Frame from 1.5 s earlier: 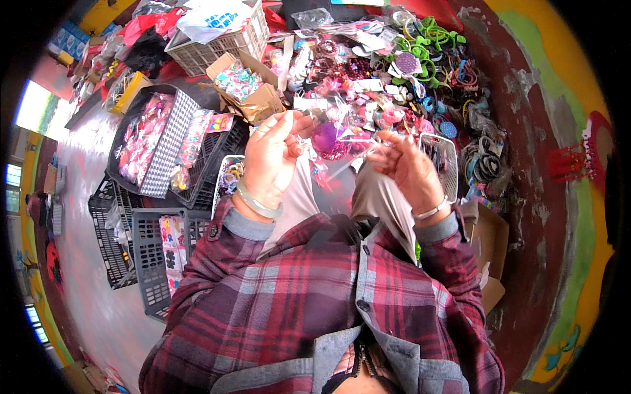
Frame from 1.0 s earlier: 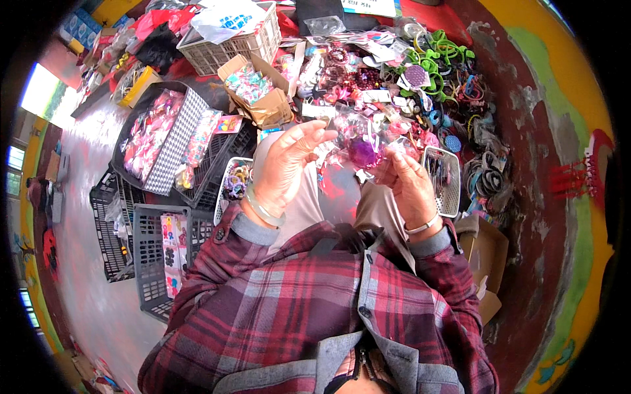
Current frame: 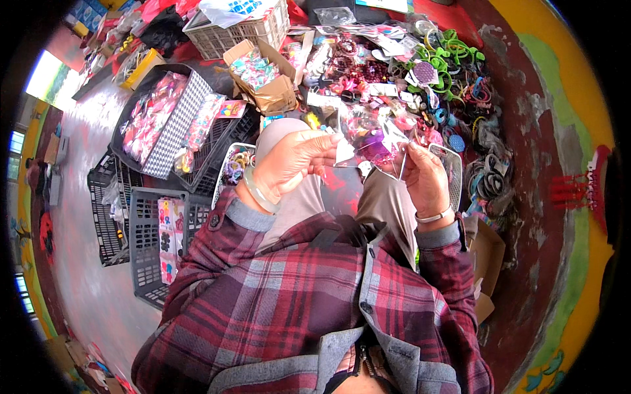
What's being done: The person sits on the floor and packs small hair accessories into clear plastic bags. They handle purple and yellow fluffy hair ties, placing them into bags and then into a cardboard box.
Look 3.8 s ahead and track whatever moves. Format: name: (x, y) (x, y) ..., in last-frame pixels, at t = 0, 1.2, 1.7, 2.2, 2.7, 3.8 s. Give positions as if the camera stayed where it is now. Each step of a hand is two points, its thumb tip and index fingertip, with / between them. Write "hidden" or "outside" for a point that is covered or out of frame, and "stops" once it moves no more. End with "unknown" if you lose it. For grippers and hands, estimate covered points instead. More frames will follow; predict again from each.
purple hair accessory in clear bag: (374, 147) (176, 120) (129, 129) hidden hidden hidden
left hand: (332, 134)/(342, 145) (172, 129)/(176, 127) (123, 140)/(123, 139) (146, 129)/(151, 127) (279, 146)/(275, 160) (284, 170)/(275, 180)
right hand: (413, 143)/(402, 149) (365, 141)/(357, 151) (366, 150)/(360, 159) (359, 155)/(355, 162) (362, 208)/(358, 201) (441, 195)/(435, 206)

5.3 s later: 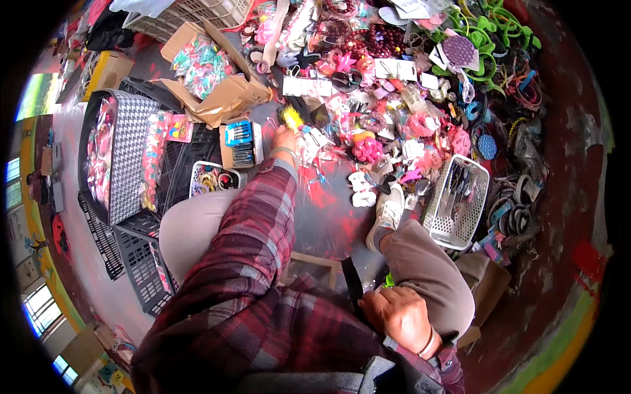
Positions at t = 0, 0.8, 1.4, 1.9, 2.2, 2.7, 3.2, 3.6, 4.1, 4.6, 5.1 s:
yellow fluffy hair clip: (292, 118) (355, 115) (434, 247) (431, 322) (388, 240) (378, 219) (379, 248) (385, 258) (385, 245) (400, 250) (407, 206)
left hand: (289, 126)/(293, 127) (348, 117)/(355, 112) (427, 221)/(433, 210) (376, 338)/(445, 200) (373, 217)/(398, 158) (360, 183)/(378, 141) (375, 205)/(390, 161) (388, 210)/(402, 179) (378, 199)/(391, 187) (379, 197)/(389, 190) (361, 166)/(378, 151)
right hand: (365, 306)/(375, 304) (359, 306)/(368, 307) (428, 247)/(445, 216) (454, 219)/(421, 211) (423, 183)/(390, 175) (471, 175)/(438, 154) (401, 212)/(398, 196) (410, 204)/(399, 190) (412, 201)/(398, 183) (451, 187)/(432, 170) (490, 171)/(453, 159)

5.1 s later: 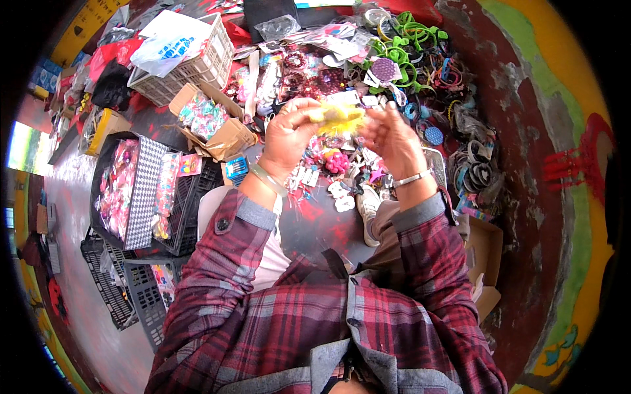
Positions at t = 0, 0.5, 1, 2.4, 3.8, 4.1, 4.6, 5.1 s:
yellow fluffy hair clip: (340, 119) (348, 126) (342, 139) (447, 266) (448, 264) (447, 263) (447, 263) (460, 269)
left hand: (320, 125)/(324, 112) (324, 118)/(330, 105) (334, 143)/(344, 129) (323, 157)/(323, 160) (327, 170)/(326, 174) (324, 172)/(325, 175) (326, 178)/(327, 180) (340, 178)/(340, 180)
right hand: (391, 106)/(371, 113) (365, 121)/(360, 115) (365, 115)/(350, 125) (457, 260)/(457, 263) (454, 258)/(461, 261) (460, 258)/(461, 259) (464, 257)/(463, 258) (482, 258)/(480, 259)

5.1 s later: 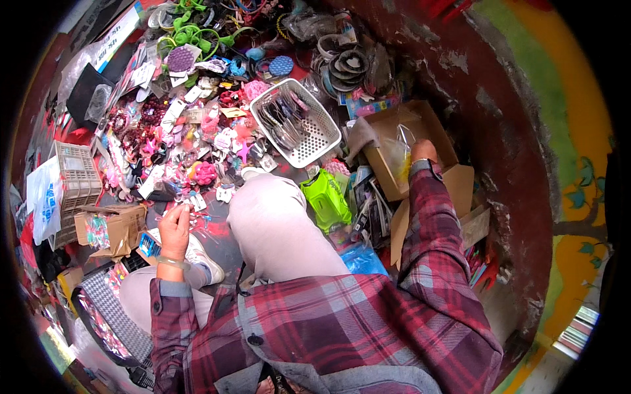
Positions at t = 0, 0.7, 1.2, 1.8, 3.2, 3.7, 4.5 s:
yellow fluffy hair clip: (405, 167) (152, 250) (134, 246) (132, 230) (135, 212) (169, 282) (234, 233)
clear plastic bag: (400, 146) (100, 196) (86, 218) (102, 207) (126, 198) (109, 212) (104, 210)
left hand: (186, 209)/(190, 207) (80, 230)/(87, 203) (68, 250)/(65, 234) (78, 236)/(79, 219) (124, 215)/(117, 196) (73, 236)/(77, 226) (78, 247)/(82, 237)
right hand: (419, 143)/(419, 145) (117, 198)/(115, 194) (101, 222)/(106, 214) (108, 197)/(109, 201) (130, 149)/(127, 164) (135, 136)/(136, 143) (242, 242)/(239, 232)

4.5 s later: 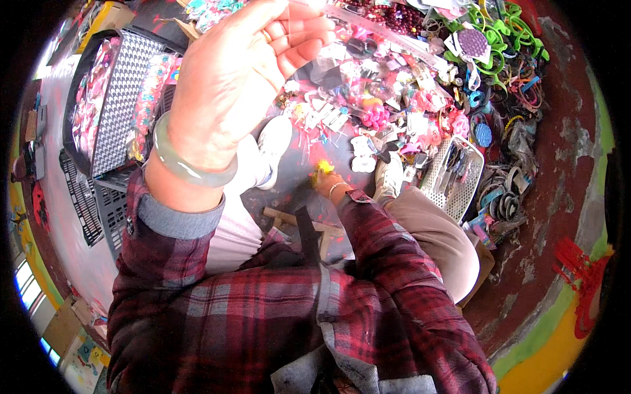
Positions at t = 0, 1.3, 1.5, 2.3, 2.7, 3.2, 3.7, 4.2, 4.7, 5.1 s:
yellow fluffy hair clip: (321, 171) (538, 111) hidden (500, 144) (481, 141) (468, 139) (533, 168) (534, 207) (598, 273) (498, 315)
clear plastic bag: (380, 54) (381, 143) (393, 107) (391, 131) (388, 134) (385, 139) (387, 144) (397, 140) (416, 79) (409, 64)
left hand: (270, 1)/(308, 10) (372, 45)/(412, 30) (386, 43)/(414, 27) (405, 84)/(406, 57) (406, 100)/(405, 73) (404, 103)/(404, 81) (394, 65)/(405, 62) (403, 88)/(419, 68) (354, 27)/(376, 32) (348, 20)/(368, 28)
right hand: (314, 182)/(318, 170) (393, 138)/(391, 102) (443, 123)/(478, 101) (459, 124)/(498, 77) (457, 122)/(491, 81) (433, 117)/(465, 85) (477, 91)/(448, 78) (473, 101)/(445, 79) (512, 117)/(504, 94) (474, 102)/(459, 133)

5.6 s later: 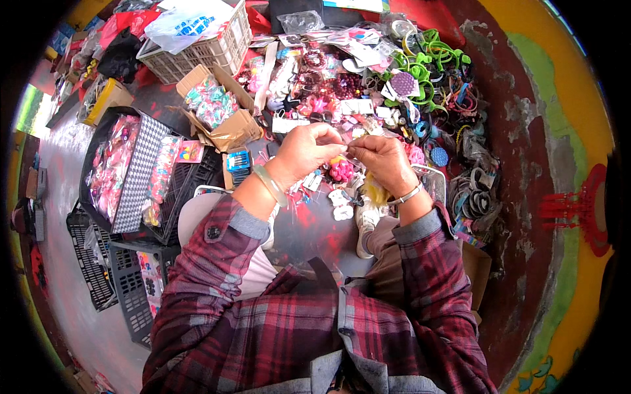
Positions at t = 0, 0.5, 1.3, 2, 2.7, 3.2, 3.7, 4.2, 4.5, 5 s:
yellow fluffy hair clip: (376, 188) (366, 195) (380, 163) (389, 141) (346, 140) (345, 152) (348, 156) (343, 165) (345, 161) (351, 163)
clear plastic bag: (346, 143) (336, 145) (337, 144) (345, 143) (336, 147) (342, 150) (347, 150) (340, 163) (342, 160) (348, 159)
left hand: (341, 149)/(341, 145) (327, 141)/(326, 144) (328, 145)/(329, 145) (323, 144)/(326, 142) (325, 145)/(327, 143) (335, 143)/(337, 143) (338, 144)/(341, 153) (340, 143)/(348, 151) (337, 141)/(345, 147) (339, 134)/(347, 143)
right hand: (351, 151)/(349, 149) (345, 156)/(343, 151) (347, 157)/(344, 150) (407, 118)/(388, 119) (368, 148)/(358, 140) (360, 152)/(352, 146) (361, 157)/(358, 145) (359, 156)/(352, 145) (358, 160)/(357, 148) (360, 161)/(351, 153)

